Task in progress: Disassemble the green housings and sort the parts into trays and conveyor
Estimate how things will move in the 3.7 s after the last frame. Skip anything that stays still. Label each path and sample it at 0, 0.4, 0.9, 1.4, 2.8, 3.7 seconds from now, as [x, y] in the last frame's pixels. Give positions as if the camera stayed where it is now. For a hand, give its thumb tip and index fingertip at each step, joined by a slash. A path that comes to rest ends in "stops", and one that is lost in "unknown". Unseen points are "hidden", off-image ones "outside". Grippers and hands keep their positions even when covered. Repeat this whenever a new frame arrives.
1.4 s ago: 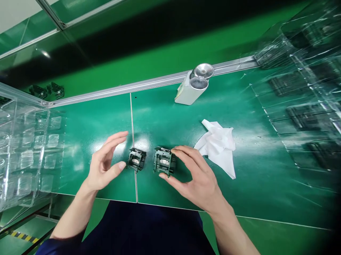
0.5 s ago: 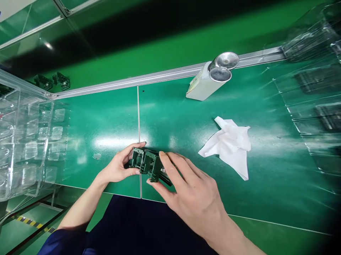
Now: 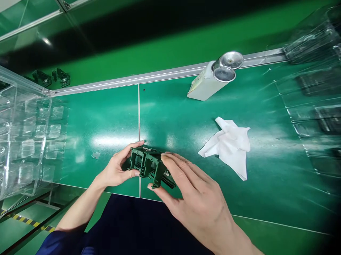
green plastic housing: [139, 160] [147, 163] [148, 161] [141, 164] [129, 148] [139, 138]
green plastic housing: [159, 170] [166, 164] [168, 164] [164, 168] [195, 162] [186, 142]
left hand: [140, 173]/[141, 143] [146, 174]/[146, 142] [149, 176]/[147, 144] [147, 179]/[141, 145] [123, 162]/[130, 182] [123, 137]/[132, 130]
right hand: [156, 173]/[157, 155] [160, 173]/[171, 147] [163, 176]/[174, 147] [161, 176]/[167, 149] [201, 189]/[176, 189] [194, 141]/[195, 126]

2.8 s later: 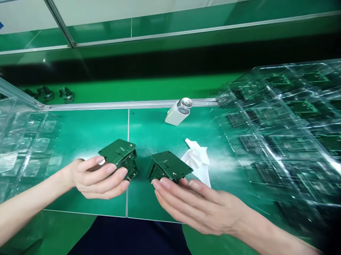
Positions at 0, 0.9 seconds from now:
green plastic housing: [120, 159] [129, 151]
green plastic housing: [168, 169] [163, 155]
left hand: [114, 171]/[120, 187] [117, 148]/[122, 144]
right hand: [173, 189]/[156, 191] [168, 153]/[168, 143]

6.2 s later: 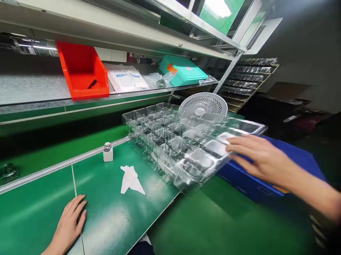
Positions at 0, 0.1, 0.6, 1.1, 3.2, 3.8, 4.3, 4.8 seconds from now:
clear plastic compartment tray: [189, 138] [174, 139] [165, 138] [163, 133] hidden hidden [113, 145] [113, 145]
green plastic housing: hidden hidden hidden hidden [74, 197] [69, 207] [71, 202] [72, 193]
green plastic housing: hidden hidden hidden hidden [86, 191] [86, 202] [88, 200] [89, 194]
right hand: [222, 148]/[223, 153] [215, 154]/[212, 158] [184, 169]/[184, 162] [178, 154]/[181, 150] [82, 199]/[78, 187] [83, 212]/[85, 189] [86, 208]/[87, 189] [88, 204]/[90, 180]

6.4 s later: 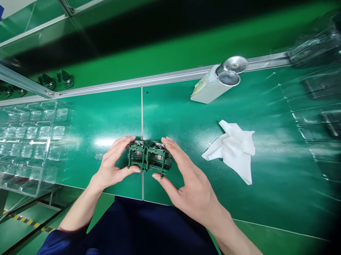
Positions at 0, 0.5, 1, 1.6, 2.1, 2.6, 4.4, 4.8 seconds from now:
green plastic housing: [137, 155] [147, 170] [144, 166] [141, 167] [144, 170] [132, 156] [162, 167] hidden
green plastic housing: [159, 158] [170, 169] [169, 170] [165, 171] [167, 173] [211, 171] [182, 180] hidden
left hand: [141, 172]/[133, 138] [154, 188]/[145, 149] [147, 179]/[139, 148] [146, 186]/[139, 147] [147, 185]/[143, 153] [124, 176]/[130, 186] unknown
right hand: [159, 168]/[163, 139] [165, 183]/[170, 149] [166, 181]/[176, 151] [164, 180]/[168, 150] [163, 182]/[168, 155] [213, 204]/[176, 216] [169, 185]/[181, 160] unknown

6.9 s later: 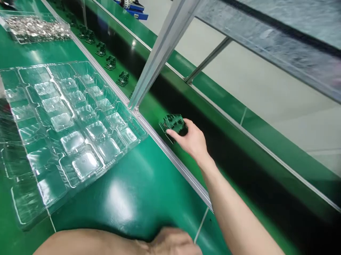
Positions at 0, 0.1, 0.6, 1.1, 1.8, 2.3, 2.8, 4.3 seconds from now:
green plastic housing: [168, 127] [189, 156] outside outside outside outside outside hidden
green plastic housing: [178, 125] [204, 163] outside outside outside outside outside outside
left hand: [187, 244]/[195, 239] [176, 223]/[183, 213] outside outside outside outside outside unknown
right hand: [167, 130]/[178, 121] [187, 166]/[200, 153] outside outside outside outside outside outside

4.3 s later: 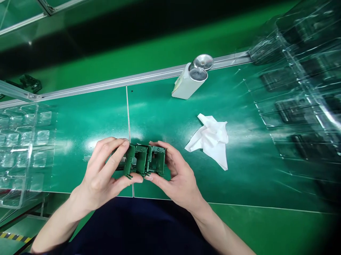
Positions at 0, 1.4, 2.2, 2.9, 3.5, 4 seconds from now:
green plastic housing: [135, 160] [125, 163] [121, 146] [94, 128] [127, 153] [176, 161]
green plastic housing: [156, 160] [149, 163] [181, 159] [156, 121] [138, 155] [201, 165]
left hand: [141, 174]/[135, 141] [123, 171]/[123, 147] [113, 165]/[117, 169] [76, 124]/[107, 121] [131, 160]/[125, 142] [119, 152]/[125, 137]
right hand: [145, 171]/[154, 140] [150, 171]/[149, 146] [195, 179]/[160, 206] [173, 116]/[160, 112] [130, 168]/[131, 145] [204, 172]/[170, 145]

